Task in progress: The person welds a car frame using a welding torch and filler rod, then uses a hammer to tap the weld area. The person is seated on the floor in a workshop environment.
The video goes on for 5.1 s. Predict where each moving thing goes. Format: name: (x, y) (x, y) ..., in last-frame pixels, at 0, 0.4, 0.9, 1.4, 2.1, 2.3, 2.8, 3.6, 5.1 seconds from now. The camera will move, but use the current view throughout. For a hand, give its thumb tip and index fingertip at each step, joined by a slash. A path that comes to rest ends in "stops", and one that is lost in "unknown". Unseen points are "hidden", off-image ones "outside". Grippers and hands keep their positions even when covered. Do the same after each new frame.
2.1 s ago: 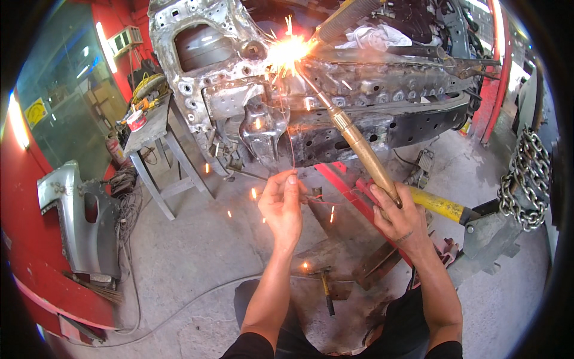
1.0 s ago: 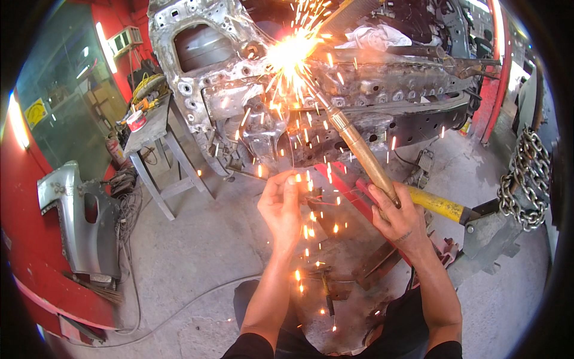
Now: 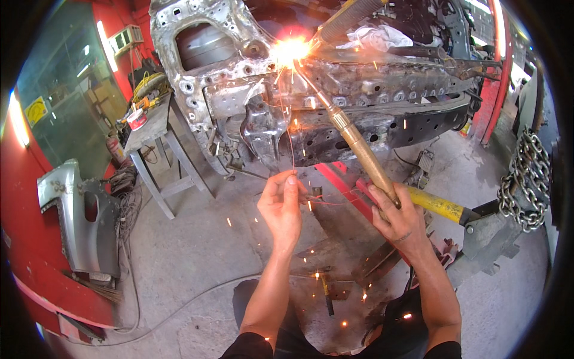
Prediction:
brass gas welding torch: (357, 144) (358, 143) (358, 143) (357, 143) (392, 147) (394, 153) (417, 183) (402, 215) (482, 181)
thin copper filler rod: (291, 139) (292, 139) (291, 139) (291, 140) (265, 121) (265, 121) (271, 120) (265, 122) (419, 174)
left hand: (292, 176)/(294, 173) (292, 176)/(294, 173) (292, 176)/(294, 173) (292, 176)/(294, 173) (277, 177)/(280, 174) (276, 178)/(280, 174) (277, 178)/(281, 175) (270, 175)/(277, 175) (386, 234)/(385, 235)
right hand: (378, 209)/(372, 187) (379, 209)/(374, 187) (379, 209)/(374, 187) (378, 209)/(373, 188) (394, 233)/(397, 210) (396, 241)/(401, 217) (404, 272)/(411, 253) (397, 285)/(399, 270) (468, 208)/(475, 191)

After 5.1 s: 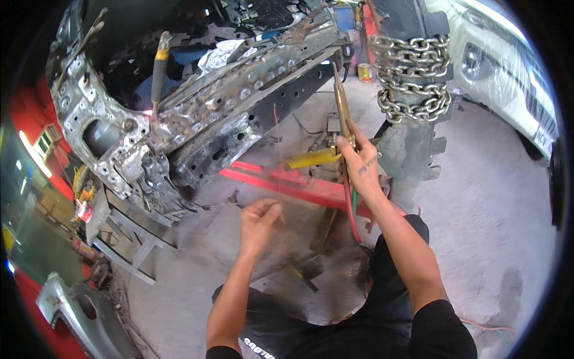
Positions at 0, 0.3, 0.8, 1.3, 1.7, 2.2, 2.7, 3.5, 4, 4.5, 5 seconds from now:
brass gas welding torch: (343, 112) (332, 102) (339, 99) (335, 95) (331, 92) stops
thin copper filler rod: (279, 144) (284, 112) (274, 102) (270, 82) (278, 75) (284, 71) (283, 72) (274, 75) stops
left hand: (278, 203)/(280, 204) (268, 154)/(270, 159) (263, 128)/(262, 134) (258, 98)/(256, 104) (268, 87)/(265, 92) (279, 82)/(273, 84) (277, 83)/(272, 85) (269, 87)/(263, 91) stops
right hand: (338, 142)/(346, 123) (328, 120)/(332, 108) (337, 116)/(337, 101) (336, 111)/(331, 99) (338, 105)/(328, 98) (339, 105)/(327, 98) stops

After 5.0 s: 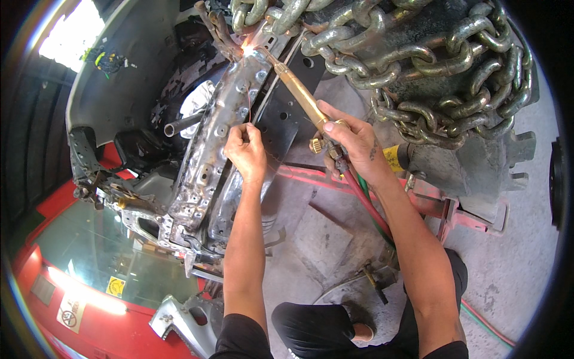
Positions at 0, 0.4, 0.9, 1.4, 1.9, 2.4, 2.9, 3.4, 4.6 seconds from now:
right hand: (328, 126)/(318, 109) (329, 125)/(318, 108) (323, 138)/(318, 109) stops

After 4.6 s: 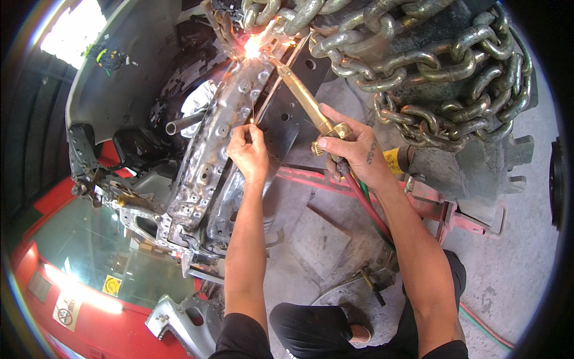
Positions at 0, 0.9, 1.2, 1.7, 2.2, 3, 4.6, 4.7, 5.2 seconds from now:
right hand: (322, 143)/(318, 111) (323, 142)/(319, 110) (322, 143)/(319, 111) (322, 143)/(318, 111) (322, 142)/(319, 111) (327, 136)/(320, 112) (329, 131)/(319, 112) stops

